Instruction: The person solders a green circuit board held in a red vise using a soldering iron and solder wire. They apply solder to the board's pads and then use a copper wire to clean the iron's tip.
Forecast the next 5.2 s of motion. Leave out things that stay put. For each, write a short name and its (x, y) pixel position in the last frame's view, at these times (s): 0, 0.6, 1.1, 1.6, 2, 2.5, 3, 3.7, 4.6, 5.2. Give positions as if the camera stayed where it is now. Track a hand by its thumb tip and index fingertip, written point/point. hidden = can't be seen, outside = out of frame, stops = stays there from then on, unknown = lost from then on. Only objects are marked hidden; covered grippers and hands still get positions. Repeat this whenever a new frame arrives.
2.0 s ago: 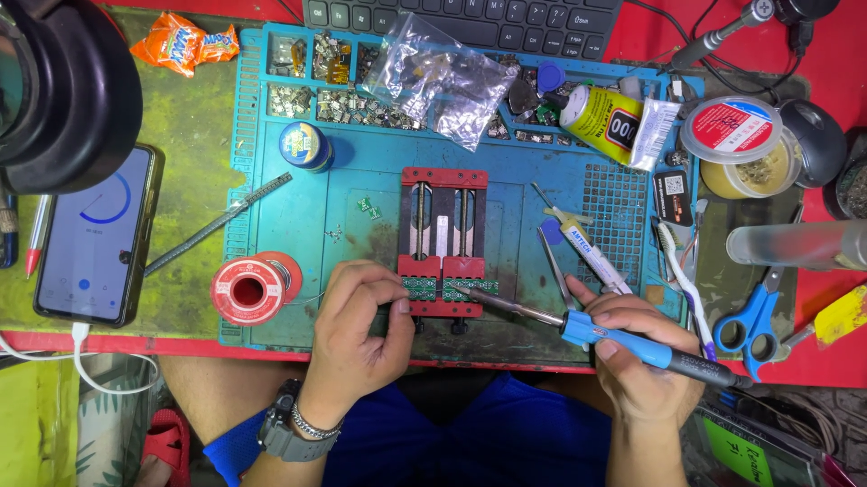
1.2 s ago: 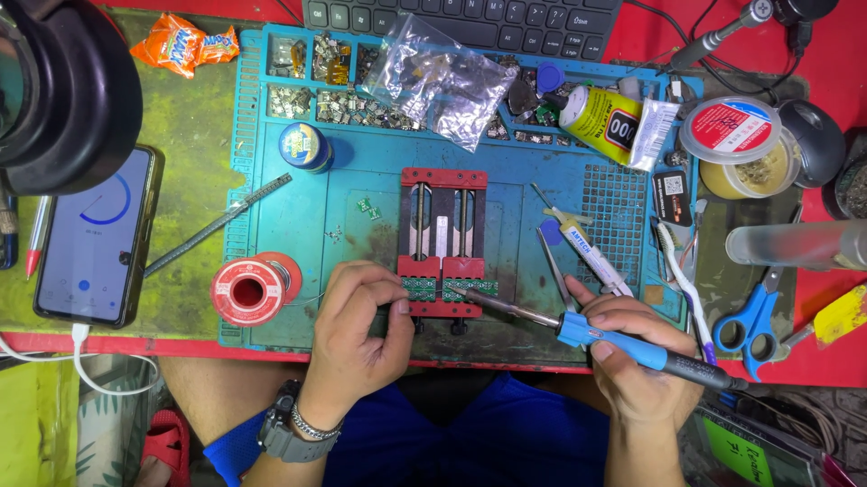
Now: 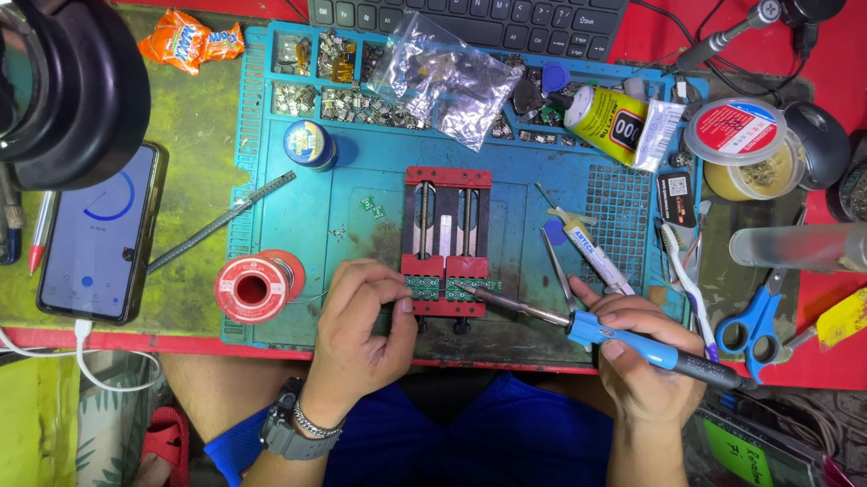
blue-handled soldering iron: (599, 334) (599, 334) (600, 333) (596, 333) (596, 333) (591, 333) (594, 333) (595, 392) (576, 362) (538, 420)
thin solder wire: (410, 292) (410, 292) (410, 291) (409, 291) (410, 291) (410, 292) (411, 291) (409, 291) (401, 309) (401, 309)
left hand: (400, 298)/(405, 298) (400, 297)/(405, 297) (400, 298)/(405, 298) (401, 296)/(405, 297) (401, 297)/(405, 296) (399, 297)/(407, 296) (399, 296)/(407, 297) (402, 298)/(407, 292) (446, 326)/(401, 314) (436, 322)/(398, 318)
right hand: (606, 344)/(605, 327) (605, 343)/(604, 327) (609, 344)/(607, 326) (601, 341)/(598, 325) (603, 341)/(602, 325) (599, 340)/(597, 326) (601, 340)/(599, 326) (606, 416)/(610, 396) (581, 400)/(604, 357) (547, 446)/(540, 419)

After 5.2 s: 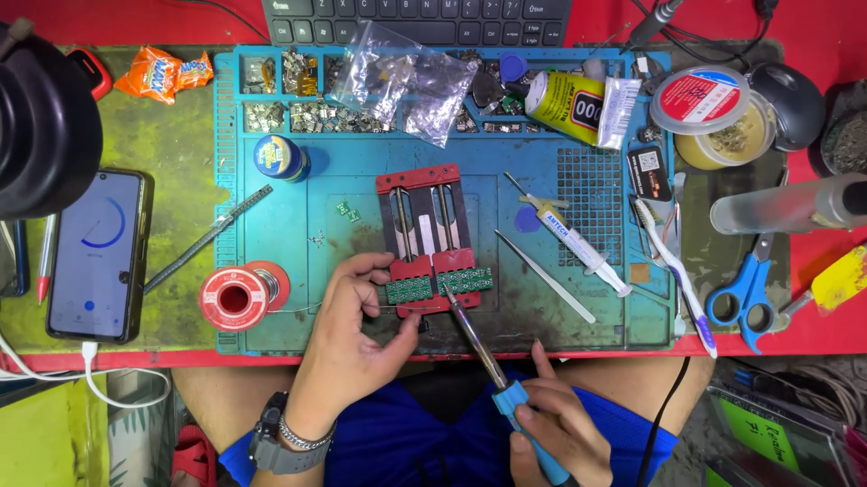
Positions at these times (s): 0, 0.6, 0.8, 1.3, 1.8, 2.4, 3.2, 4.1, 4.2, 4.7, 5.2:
right hand: (522, 428)/(514, 402) (516, 415)/(509, 393) (514, 420)/(509, 397) (516, 425)/(510, 399) (513, 418)/(508, 397) (517, 419)/(512, 396) (518, 420)/(512, 395) (517, 412)/(510, 393) (515, 409)/(510, 395) (521, 421)/(514, 397) (518, 414)/(510, 395)

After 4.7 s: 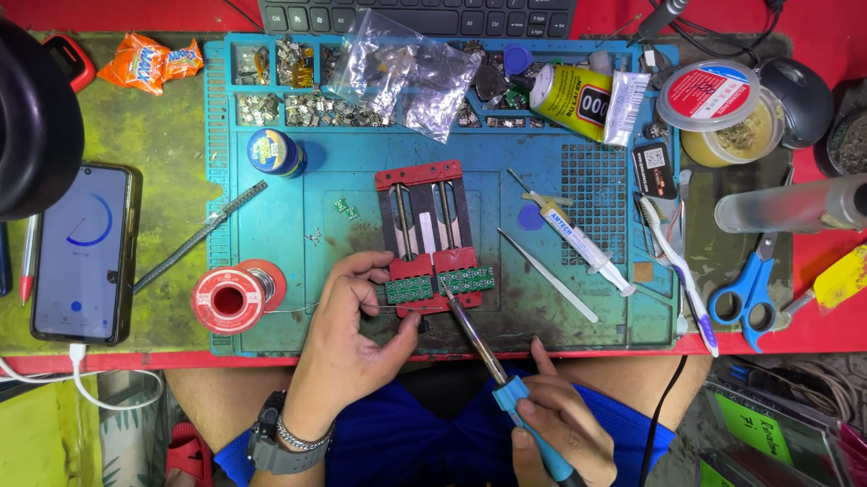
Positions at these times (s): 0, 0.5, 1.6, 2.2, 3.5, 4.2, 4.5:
blue-handled soldering iron: (512, 399) (514, 400) (516, 399) (518, 398) (617, 305) (613, 313) (597, 313)
left hand: (411, 316)/(370, 313) (410, 317)/(369, 313) (411, 317)/(371, 311) (410, 317)/(369, 311) (383, 320)/(368, 295) (385, 307)/(380, 305) (380, 308)/(379, 304)
right hand: (526, 426)/(519, 402) (522, 417)/(514, 399) (524, 413)/(520, 397) (525, 414)/(521, 398) (632, 321)/(625, 291) (617, 318)/(605, 302) (598, 321)/(590, 302)

